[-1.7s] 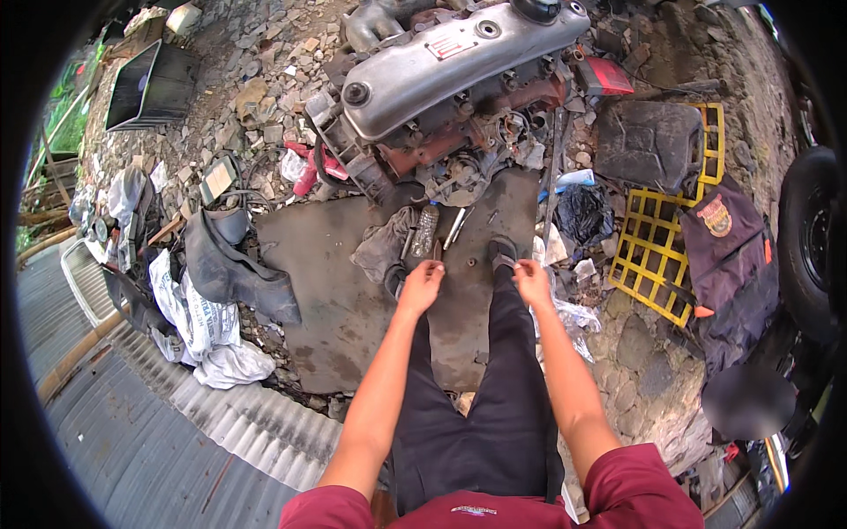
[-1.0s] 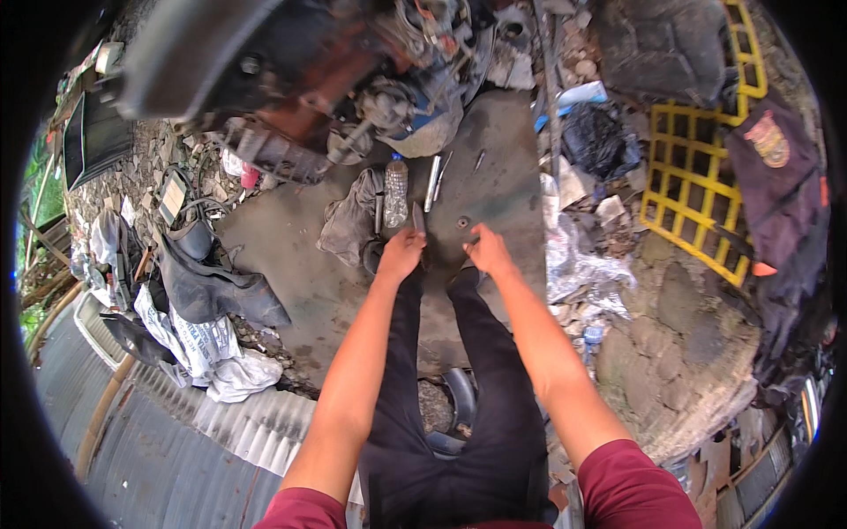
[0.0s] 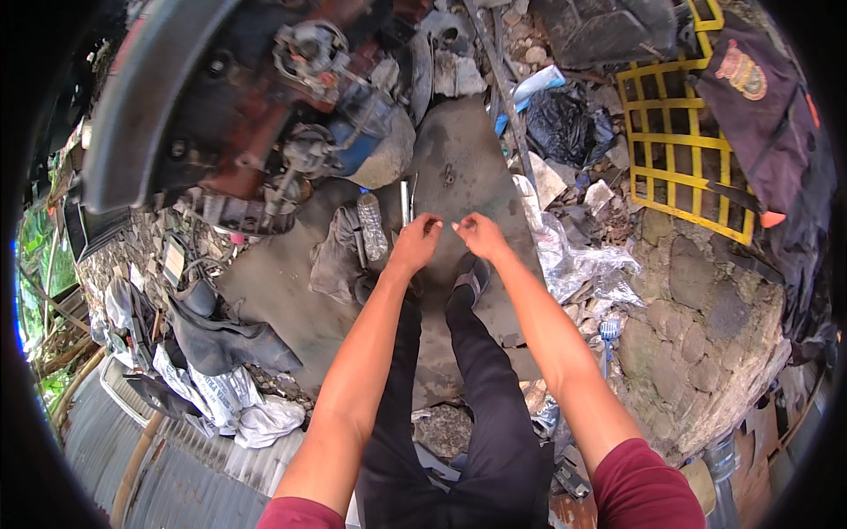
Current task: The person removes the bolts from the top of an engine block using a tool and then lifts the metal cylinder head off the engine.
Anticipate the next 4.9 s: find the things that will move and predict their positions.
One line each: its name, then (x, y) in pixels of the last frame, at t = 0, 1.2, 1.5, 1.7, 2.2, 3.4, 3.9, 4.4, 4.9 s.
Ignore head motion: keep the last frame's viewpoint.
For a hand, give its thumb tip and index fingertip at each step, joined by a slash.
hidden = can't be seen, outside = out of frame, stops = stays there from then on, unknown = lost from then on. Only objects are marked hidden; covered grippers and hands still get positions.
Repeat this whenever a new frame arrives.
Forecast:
dark cap nut with washer: hidden (147, 129) (125, 144) (116, 150) (116, 150) (120, 164) stops
left hand: (440, 224)/(438, 221) (134, 149)/(151, 117) (124, 154)/(137, 115) (121, 161)/(134, 121) (112, 168)/(132, 126) (130, 161)/(115, 157) (131, 147)/(121, 148) (125, 161)/(115, 153) (125, 154)/(117, 156)
right hand: (457, 228)/(466, 223) (109, 158)/(119, 137) (108, 155)/(111, 142) (109, 156)/(107, 142) (137, 61)/(146, 36) (149, 64)/(158, 51) stops

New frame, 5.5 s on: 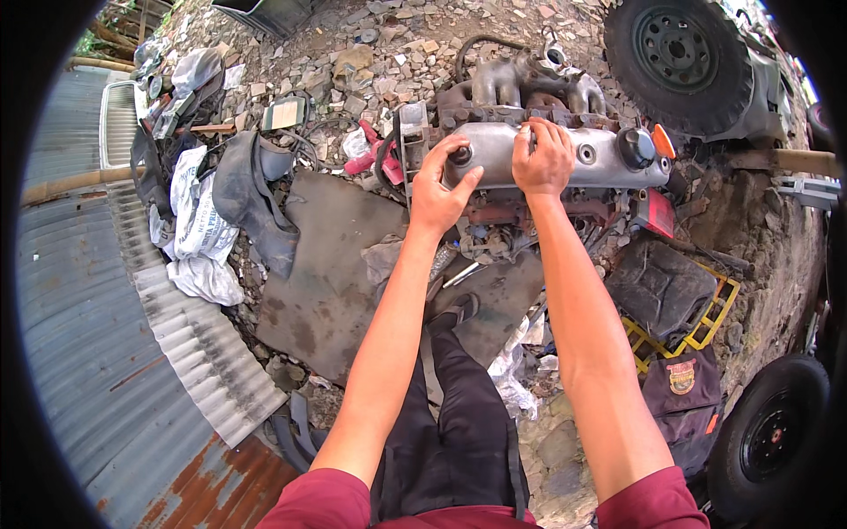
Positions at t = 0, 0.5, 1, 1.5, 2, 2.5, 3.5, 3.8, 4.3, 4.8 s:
dark cap nut with washer: (459, 153) (460, 155) (458, 154) (461, 153) (460, 155) (454, 158) (426, 275) (466, 296) (496, 311) (497, 284)
left hand: (476, 170)/(457, 141) (477, 168)/(463, 166) (477, 155)/(457, 142) (475, 160)/(462, 147) (422, 149)/(425, 141) (468, 170)/(453, 145) (422, 252)/(434, 260) (480, 356)/(477, 336) (477, 302)/(479, 296) (461, 301)/(462, 302)
right hand: (524, 131)/(528, 126) (524, 132)/(528, 127) (523, 134)/(527, 127) (524, 136)/(526, 127) (524, 138)/(526, 129) (516, 143)/(520, 131) (510, 213)/(528, 191) (473, 335)/(464, 321) (492, 304)/(492, 306) (484, 308)/(486, 308)

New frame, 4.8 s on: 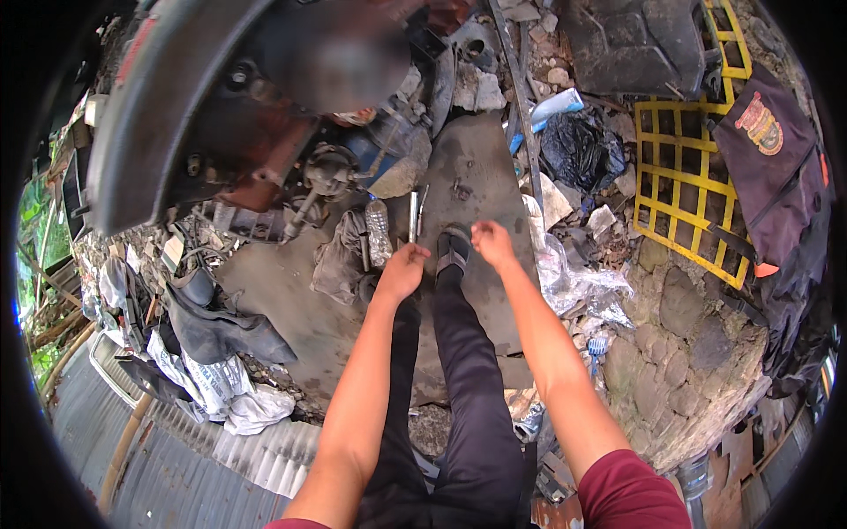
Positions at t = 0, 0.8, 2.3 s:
silver metal engine valve cover: (159, 99) (159, 99) outside
left hand: (418, 257)/(423, 255) (249, 53)/(172, 8) unknown
right hand: (471, 229)/(475, 225) (344, 65)/(395, 24) unknown

